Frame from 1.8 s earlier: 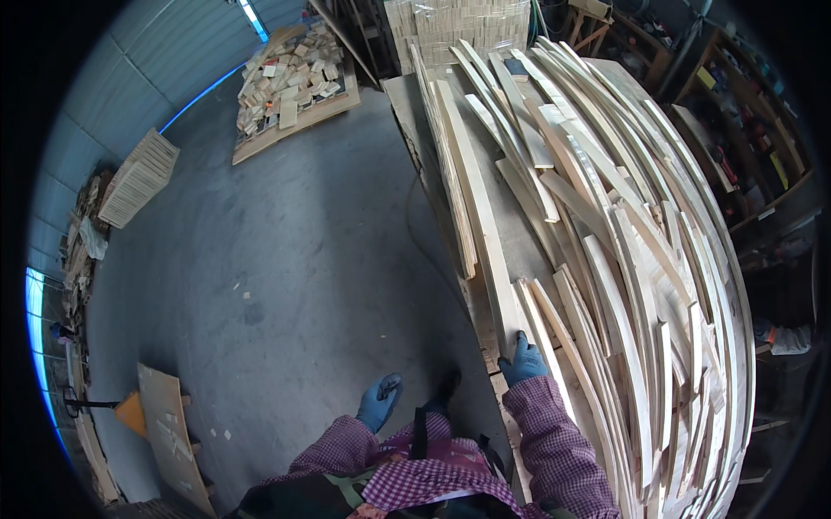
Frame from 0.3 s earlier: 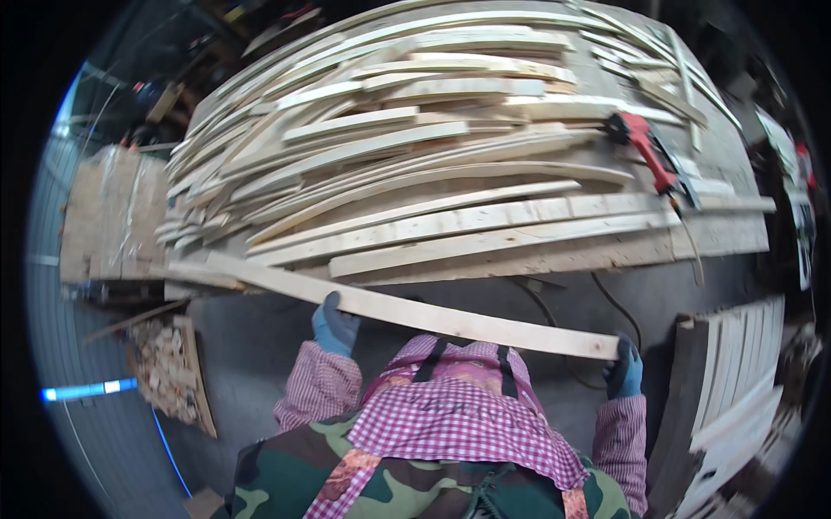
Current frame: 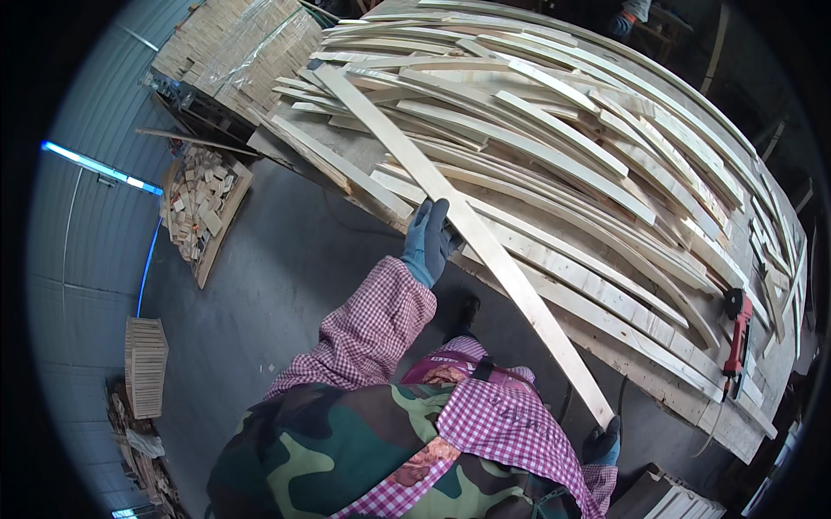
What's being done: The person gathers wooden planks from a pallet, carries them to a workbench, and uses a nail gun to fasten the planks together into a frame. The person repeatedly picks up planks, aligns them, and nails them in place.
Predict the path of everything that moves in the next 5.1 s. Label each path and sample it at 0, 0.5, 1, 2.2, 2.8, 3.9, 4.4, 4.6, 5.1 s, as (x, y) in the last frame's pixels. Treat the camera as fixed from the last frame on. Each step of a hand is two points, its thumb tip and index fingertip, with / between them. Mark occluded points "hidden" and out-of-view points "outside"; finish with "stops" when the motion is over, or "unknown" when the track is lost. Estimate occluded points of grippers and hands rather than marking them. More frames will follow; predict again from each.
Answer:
long pale wooden plank: (467, 227) (613, 334) (613, 334) (613, 334) (613, 334) hidden hidden hidden hidden
long pale wooden plank: (340, 163) (342, 160) (367, 141) (632, 415) (650, 377) (688, 372) (700, 377) (713, 385) (705, 382)
left hand: (441, 205)/(445, 198) (398, 203)/(393, 215) (414, 177)/(418, 179) (512, 288)/(514, 291) (538, 315)/(545, 320) (634, 330)/(635, 320) (679, 383)/(703, 367) (679, 380)/(703, 368) (670, 385)/(693, 369)
right hand: (620, 415)/(610, 411) (567, 243)/(565, 248) (478, 246)/(485, 200) (676, 477)/(674, 475) (694, 406)/(686, 407) (707, 394)/(700, 402) (721, 414)/(720, 410) (710, 403)/(709, 395) (703, 406)/(705, 395)

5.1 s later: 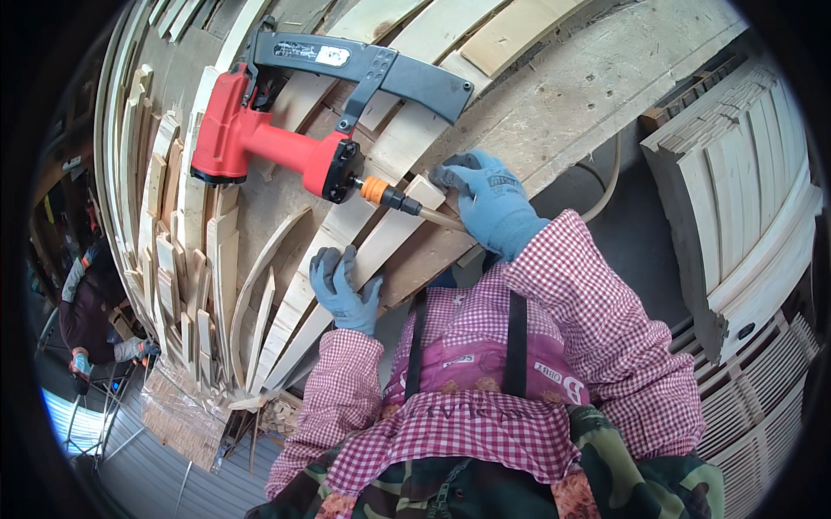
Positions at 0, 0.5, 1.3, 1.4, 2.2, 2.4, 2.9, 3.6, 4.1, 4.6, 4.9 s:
long pale wooden plank: hidden hidden (411, 259) (414, 258) (372, 308) (370, 309) (407, 264) hidden hidden hidden hidden
long pale wooden plank: (345, 283) (356, 285) (382, 299) (379, 300) (381, 306) (382, 304) (386, 295) stops
left hand: (376, 278)/(347, 251) (386, 285)/(357, 253) (406, 298)/(390, 269) (408, 296)/(391, 267) (417, 300)/(401, 266) (417, 300)/(400, 267) (406, 302)/(388, 268) (398, 297)/(377, 264) (401, 295)/(381, 265) stops
right hand: (459, 191)/(439, 175) (479, 278)/(463, 259) (508, 246)/(498, 220) (511, 246)/(501, 226) (520, 247)/(501, 214) (518, 251)/(503, 230) (503, 249)/(495, 237) (492, 243)/(491, 237) stops

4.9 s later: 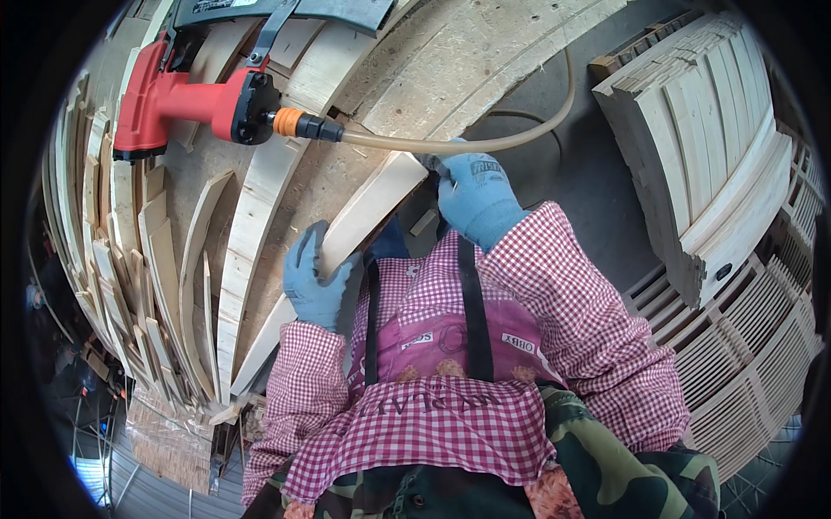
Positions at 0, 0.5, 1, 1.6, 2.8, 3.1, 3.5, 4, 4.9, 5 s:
long pale wooden plank: (325, 257) (323, 256) (313, 268) (277, 277) (278, 266) (279, 262) (280, 257) (273, 246) (279, 211) (281, 213)
left hand: (350, 259)/(322, 225) (349, 256)/(321, 223) (351, 256)/(324, 221) (335, 243)/(281, 220) (302, 226)/(245, 225) unknown
right hand: (442, 179)/(440, 176) (445, 178)/(442, 170) (413, 196)/(426, 170) (352, 143)/(378, 143) (362, 135)/(414, 138) (388, 125)/(416, 155) (361, 119)/(373, 146) (339, 120)/(354, 149) (389, 161)/(384, 145) (402, 107)/(396, 81)

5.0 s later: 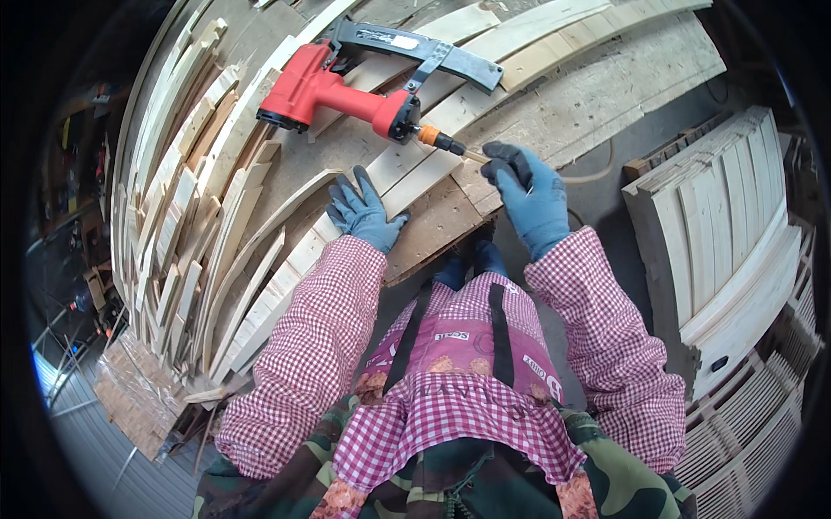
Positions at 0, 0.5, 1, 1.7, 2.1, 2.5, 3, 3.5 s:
long pale wooden plank: (364, 221) (338, 267) (334, 270) (337, 267) (334, 270) (330, 273) (313, 283) (323, 288)
red pneumatic nail gun: (344, 97) (336, 79) (424, 41) (519, 179) (555, 179) (511, 177) (513, 191) (528, 241)
left hand: (405, 219)/(356, 169) (427, 221)/(376, 171) (425, 218)/(374, 170) (426, 214)/(376, 168) unknown
right hand: (487, 167)/(486, 150) (372, 109)/(372, 64) (488, 87)/(496, 89) (548, 233)/(558, 251) (569, 235)/(569, 214) (548, 235)/(550, 245) (546, 231)/(557, 245) (548, 276)/(548, 270)

